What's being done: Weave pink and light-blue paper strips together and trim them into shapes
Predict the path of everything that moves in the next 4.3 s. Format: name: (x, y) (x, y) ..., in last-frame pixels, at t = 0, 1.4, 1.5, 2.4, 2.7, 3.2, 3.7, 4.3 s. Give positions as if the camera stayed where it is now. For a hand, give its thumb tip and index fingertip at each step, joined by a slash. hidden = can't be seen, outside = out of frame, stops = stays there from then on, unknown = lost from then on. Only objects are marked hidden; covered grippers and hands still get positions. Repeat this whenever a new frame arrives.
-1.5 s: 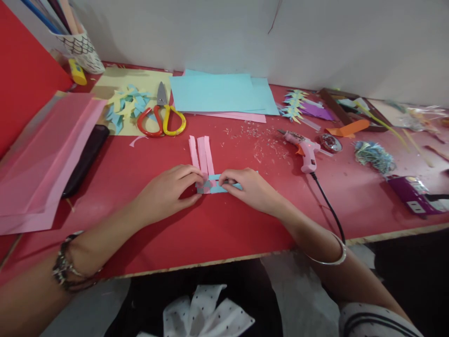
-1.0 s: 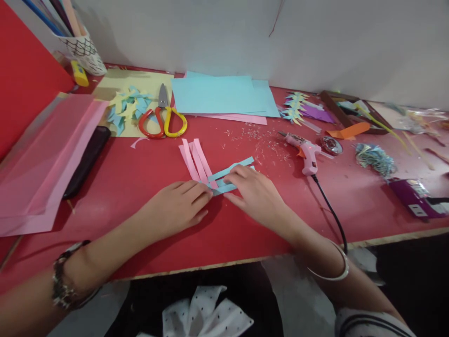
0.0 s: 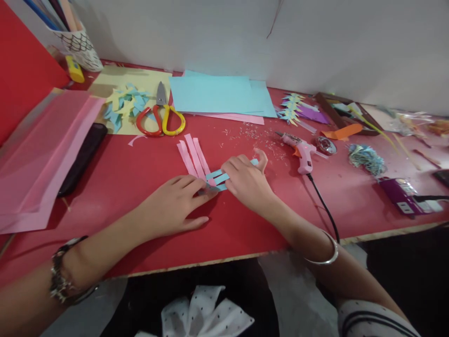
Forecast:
right hand: (232, 173)/(225, 177) (223, 176)/(212, 176) (223, 177)/(212, 177) (219, 178)/(212, 181) (218, 179)/(213, 180) (218, 178)/(212, 181) (222, 176)/(217, 164) (228, 173)/(219, 175)

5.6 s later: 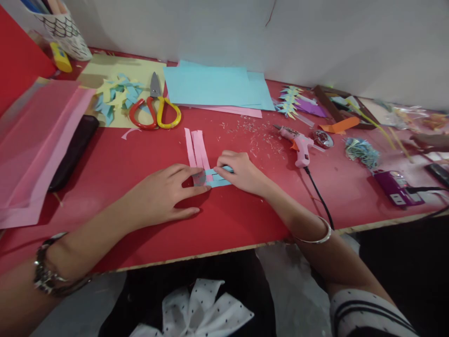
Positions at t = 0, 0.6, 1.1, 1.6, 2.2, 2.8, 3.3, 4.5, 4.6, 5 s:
woven pink and light-blue paper strips: (206, 168) (207, 170) (207, 172) (209, 173) (210, 175) stops
left hand: (198, 205)/(208, 189) (198, 194)/(206, 177) (203, 191)/(200, 174) (203, 189)/(201, 174) (206, 193)/(202, 176) (203, 191)/(200, 177) (203, 191)/(198, 177) (204, 191)/(197, 179) stops
right hand: (214, 168)/(220, 175) (215, 167)/(220, 172) (215, 169)/(219, 174) (217, 170)/(222, 175) (214, 173)/(221, 178) (215, 172)/(220, 179) (215, 174)/(220, 180) stops

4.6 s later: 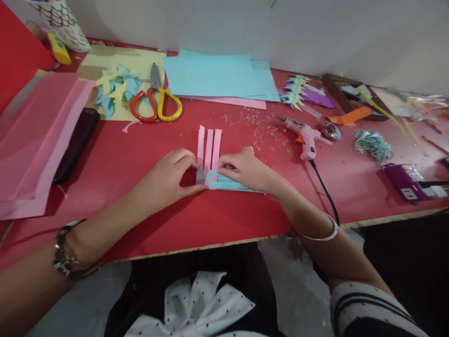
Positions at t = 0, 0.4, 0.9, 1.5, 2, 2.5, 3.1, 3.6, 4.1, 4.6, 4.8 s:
left hand: (206, 185)/(197, 174) (206, 185)/(197, 174) (205, 185)/(196, 176) (207, 187)/(198, 182) (209, 191)/(211, 188) (208, 191)/(209, 188) stops
right hand: (217, 169)/(224, 176) (218, 170)/(221, 174) (218, 171)/(221, 175) (221, 174)/(221, 177) (224, 174)/(223, 174) (220, 191)/(218, 185) (216, 190)/(218, 184) (214, 192)/(216, 183) (215, 192)/(215, 184) (214, 190)/(215, 185) (213, 188)/(214, 184)

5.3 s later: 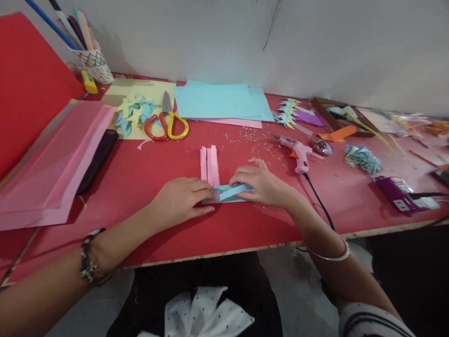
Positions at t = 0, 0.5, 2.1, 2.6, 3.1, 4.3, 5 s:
pink hot glue gun: (297, 151) (297, 151) (304, 149) (279, 179) (255, 189) (266, 189) (287, 190)
left hand: (214, 206)/(210, 201) (227, 197)/(215, 197) (206, 182)/(198, 201) (203, 180)/(193, 204) (200, 179)/(194, 201) (202, 183)/(188, 202) (202, 183)/(193, 204)
right hand: (233, 191)/(232, 190) (228, 191)/(219, 195) (309, 159)/(307, 153) (272, 197)/(284, 183) (255, 203)/(263, 189) (273, 200)/(274, 189) (296, 204)/(293, 192)

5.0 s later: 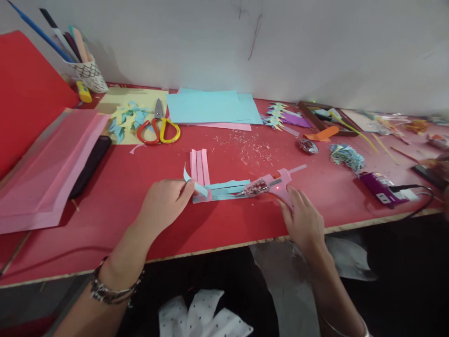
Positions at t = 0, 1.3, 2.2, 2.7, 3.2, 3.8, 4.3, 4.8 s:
pink hot glue gun: (274, 187) (295, 153) (269, 152) stops
left hand: (191, 183)/(183, 203) (191, 182)/(187, 202) (198, 190)/(198, 195) (199, 192)/(199, 195) stops
right hand: (282, 200)/(281, 189) (287, 167)/(294, 162) (232, 180)/(231, 181) (248, 189)/(243, 190) (249, 191)/(241, 188) (254, 187)/(247, 180) (217, 216)/(214, 200) (230, 210)/(228, 199)

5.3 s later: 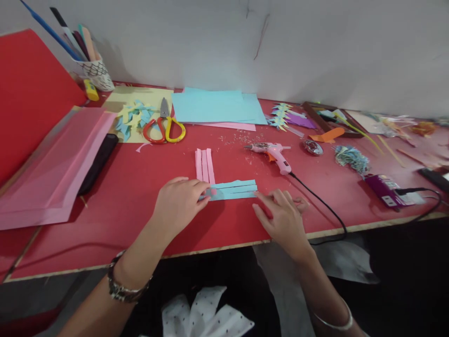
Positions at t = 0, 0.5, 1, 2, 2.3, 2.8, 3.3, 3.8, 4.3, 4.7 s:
left hand: (204, 194)/(206, 193) (203, 195)/(205, 193) (203, 196)/(210, 185) (213, 196)/(216, 189) (214, 181)/(215, 189) (214, 176)/(217, 185) (215, 188)/(213, 192) (218, 190)/(213, 193) stops
right hand: (257, 203)/(253, 197) (255, 190)/(247, 181) (246, 185)/(243, 185) (224, 183)/(225, 186) (240, 182)/(233, 176) (248, 194)/(242, 185) (236, 188)/(234, 193) (240, 191)/(236, 183) (234, 183)/(231, 186) (238, 183)/(230, 186)

